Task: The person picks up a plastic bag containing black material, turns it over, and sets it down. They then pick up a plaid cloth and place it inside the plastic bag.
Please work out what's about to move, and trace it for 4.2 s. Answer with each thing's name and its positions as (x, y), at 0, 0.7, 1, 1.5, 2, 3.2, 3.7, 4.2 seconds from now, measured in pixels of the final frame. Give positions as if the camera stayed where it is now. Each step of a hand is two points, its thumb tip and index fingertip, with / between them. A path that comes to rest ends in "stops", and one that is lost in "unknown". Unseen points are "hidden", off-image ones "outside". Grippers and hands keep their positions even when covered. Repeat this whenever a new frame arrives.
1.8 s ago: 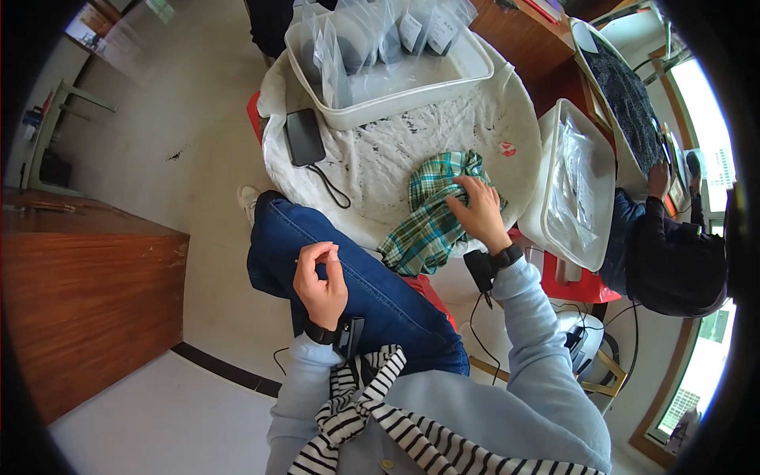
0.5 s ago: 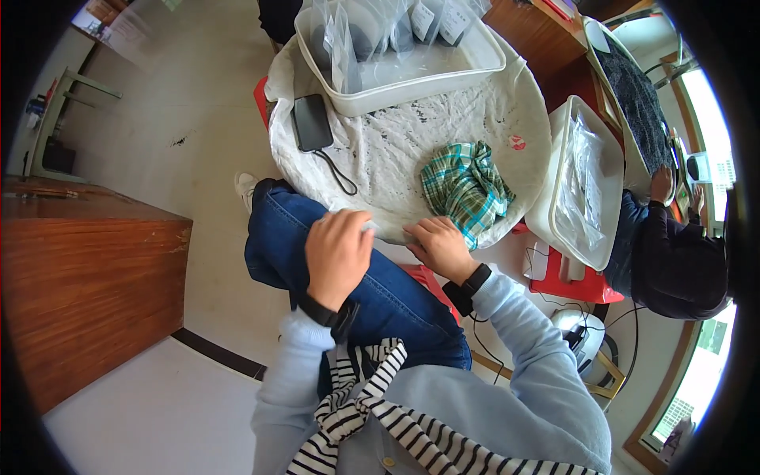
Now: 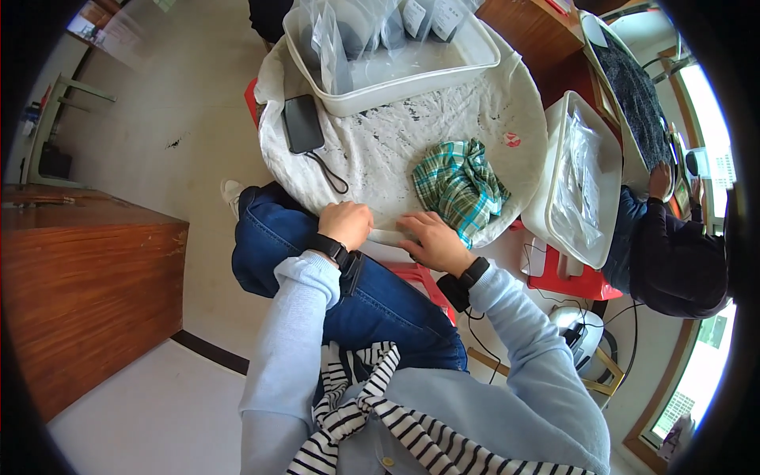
left hand: (366, 233)/(364, 229) (364, 198)/(366, 199) (364, 202)/(368, 200) (364, 229)/(362, 221) (373, 250)/(374, 228) (381, 250)/(385, 231) (381, 250)/(384, 234) (382, 251)/(383, 237)
right hand: (402, 246)/(403, 231) (422, 231)/(426, 228) (429, 230)/(434, 227) (447, 229)/(451, 216) (508, 216)/(504, 221) (536, 236)/(533, 237) (471, 210)/(489, 185) (497, 179)/(494, 175)

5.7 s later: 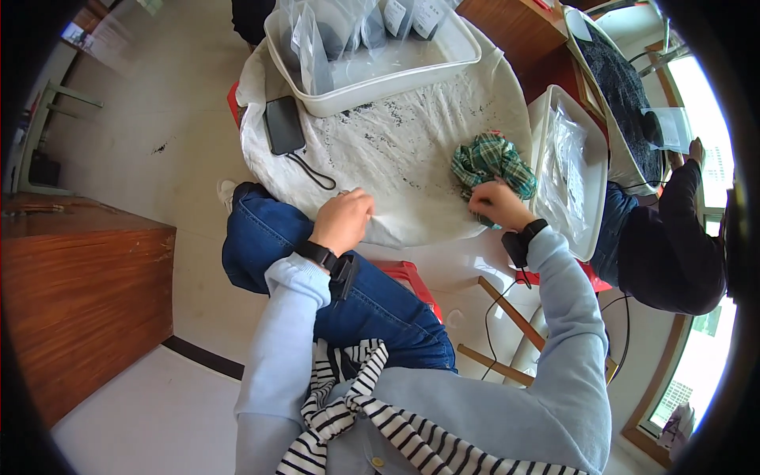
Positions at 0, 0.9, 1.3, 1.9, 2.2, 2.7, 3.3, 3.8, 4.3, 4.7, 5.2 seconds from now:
green plaid cloth: (493, 166) (493, 166) (493, 166) (493, 166) (493, 166) (493, 166) (493, 166) (493, 166) (493, 166) (473, 171) (505, 168)
left hand: (366, 219)/(369, 215) (358, 214)/(361, 210) (357, 229)/(358, 225) (309, 169)/(290, 159) (259, 153)/(232, 153) (234, 161)/(226, 161) (239, 156)/(231, 166) (245, 158)/(218, 161) (418, 228)/(412, 197) (405, 246)/(408, 233) (407, 246)/(403, 243)
right hand: (476, 215)/(471, 209) (476, 208)/(477, 203) (474, 224)/(476, 219) (464, 228)/(463, 210) (415, 241)/(408, 222) (313, 247)/(299, 224) (397, 243)/(390, 220) (432, 254)/(432, 241) (463, 239)/(464, 236) (491, 191)/(493, 174) (541, 185)/(543, 168)

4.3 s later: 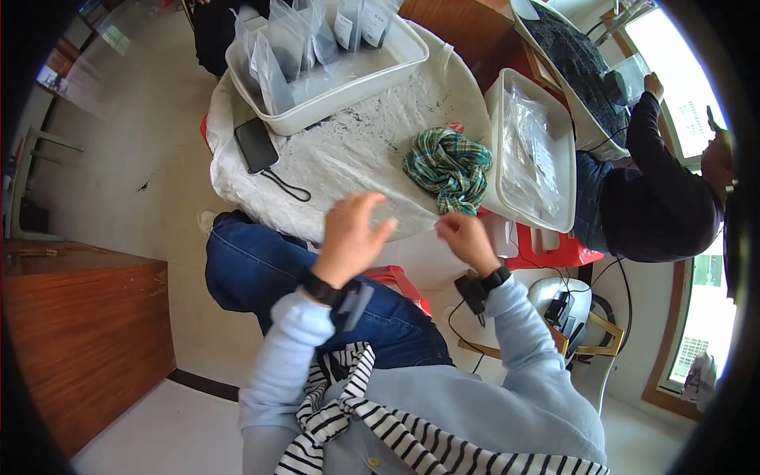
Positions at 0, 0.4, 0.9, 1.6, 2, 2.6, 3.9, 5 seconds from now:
green plaid cloth: (448, 166) (435, 163) (460, 152) (423, 175) (417, 202) (392, 213) (339, 214) (321, 209)
left hand: (384, 222)/(374, 194) (381, 246)/(381, 233) (381, 244)/(377, 243) (379, 254)/(381, 241) (387, 225)/(401, 224) (333, 209)/(349, 194) (215, 266)/(180, 252) (161, 311)/(152, 295)
right hand: (434, 230)/(436, 227) (456, 180)/(455, 163) (498, 161)/(497, 145) (455, 227)/(460, 217) (437, 290)/(431, 281) (427, 275)/(431, 258) (477, 128)/(473, 89) (481, 129)/(477, 105)

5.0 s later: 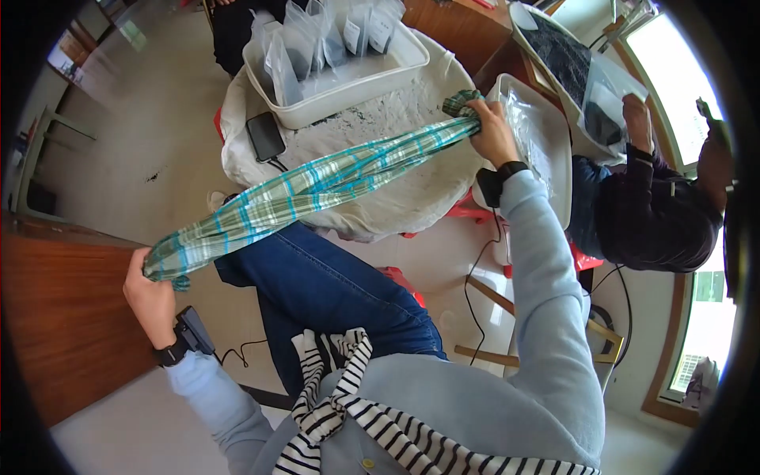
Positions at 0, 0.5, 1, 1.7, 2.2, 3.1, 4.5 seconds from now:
green plaid cloth: (321, 184) (336, 202) (317, 202) (382, 193) (378, 173) (359, 180) (329, 187)
left hand: (162, 267)/(155, 251) (219, 258)/(215, 225) (148, 247)/(154, 226) (323, 214)/(328, 204) (366, 191)/(349, 157) (334, 169)/(349, 174) (356, 205)/(341, 215)
right hand: (474, 126)/(470, 103) (450, 166)/(434, 153) (448, 174)/(439, 164) (424, 184)/(425, 173) (415, 156)/(405, 150) (392, 168)/(389, 168) (339, 212)/(329, 184)

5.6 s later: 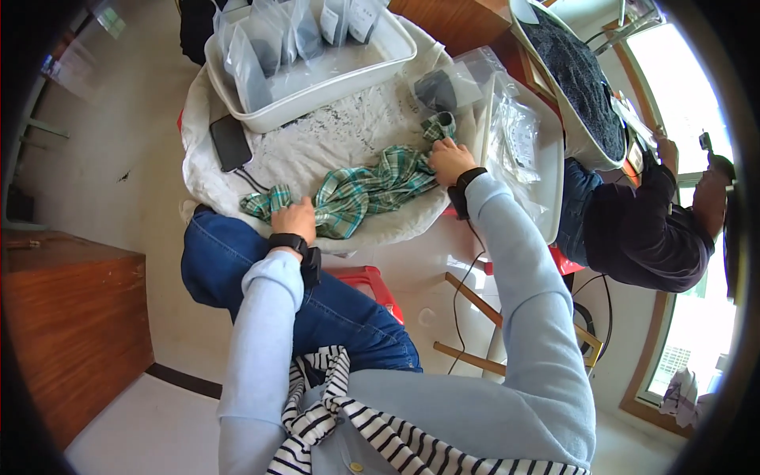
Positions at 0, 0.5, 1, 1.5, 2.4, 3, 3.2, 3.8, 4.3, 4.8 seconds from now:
green plaid cloth: (362, 190) (374, 190) (368, 203) (368, 203) (335, 210) (355, 193) (336, 203) (337, 189) (351, 198) (270, 230)
clear zip bag of black material: (454, 83) (460, 83) (437, 77) (114, 240) (142, 220) (130, 225) (132, 230) (146, 231) (169, 308) (163, 342)
left hand: (313, 224)/(311, 205) (287, 233)/(302, 210) (296, 216)/(290, 178) (141, 296)/(164, 250) (173, 238)/(208, 189) (160, 264)/(183, 212) (152, 279)/(173, 225) (163, 295)/(184, 250) (169, 321)/(174, 275) (133, 302)/(146, 242)
right hand: (445, 156)/(436, 152) (470, 102)/(470, 89) (535, 87)/(495, 65) (286, 141)/(265, 119) (275, 249)/(257, 237) (299, 236)/(283, 221) (338, 191)/(334, 166) (351, 172)/(343, 143) (287, 249)/(278, 209) (263, 262)/(250, 219)

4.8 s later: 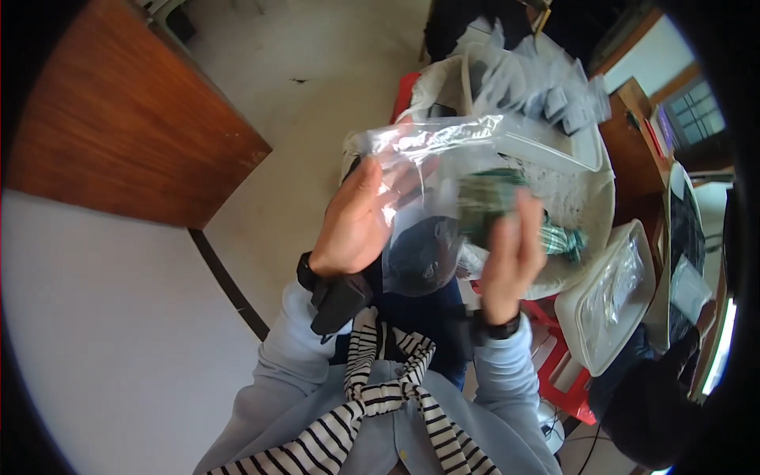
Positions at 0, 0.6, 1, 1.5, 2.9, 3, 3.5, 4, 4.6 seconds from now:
green plaid cloth: (496, 208) (540, 251) (507, 239) (528, 241) (498, 217) (476, 273) (477, 269) (498, 256) (581, 214)
clear zip bag of black material: (425, 202) (409, 203) (401, 195) (404, 201) (436, 252) (432, 268) (427, 250) (424, 234) (434, 227)
left hand: (373, 157)/(408, 133) (332, 169)/(378, 149) (317, 160)/(348, 147) (350, 149)/(371, 143) (475, 280)/(468, 214) (459, 265)/(440, 220) (448, 214)/(430, 217) (424, 185)/(417, 180) (379, 169)/(382, 188)
right hand: (491, 222)/(508, 190) (605, 237)/(602, 220) (559, 243)/(561, 237) (608, 229)/(602, 221) (455, 269)/(469, 253) (448, 256)/(471, 248) (444, 243)/(458, 226) (484, 252)/(497, 235) (654, 220)/(628, 183)

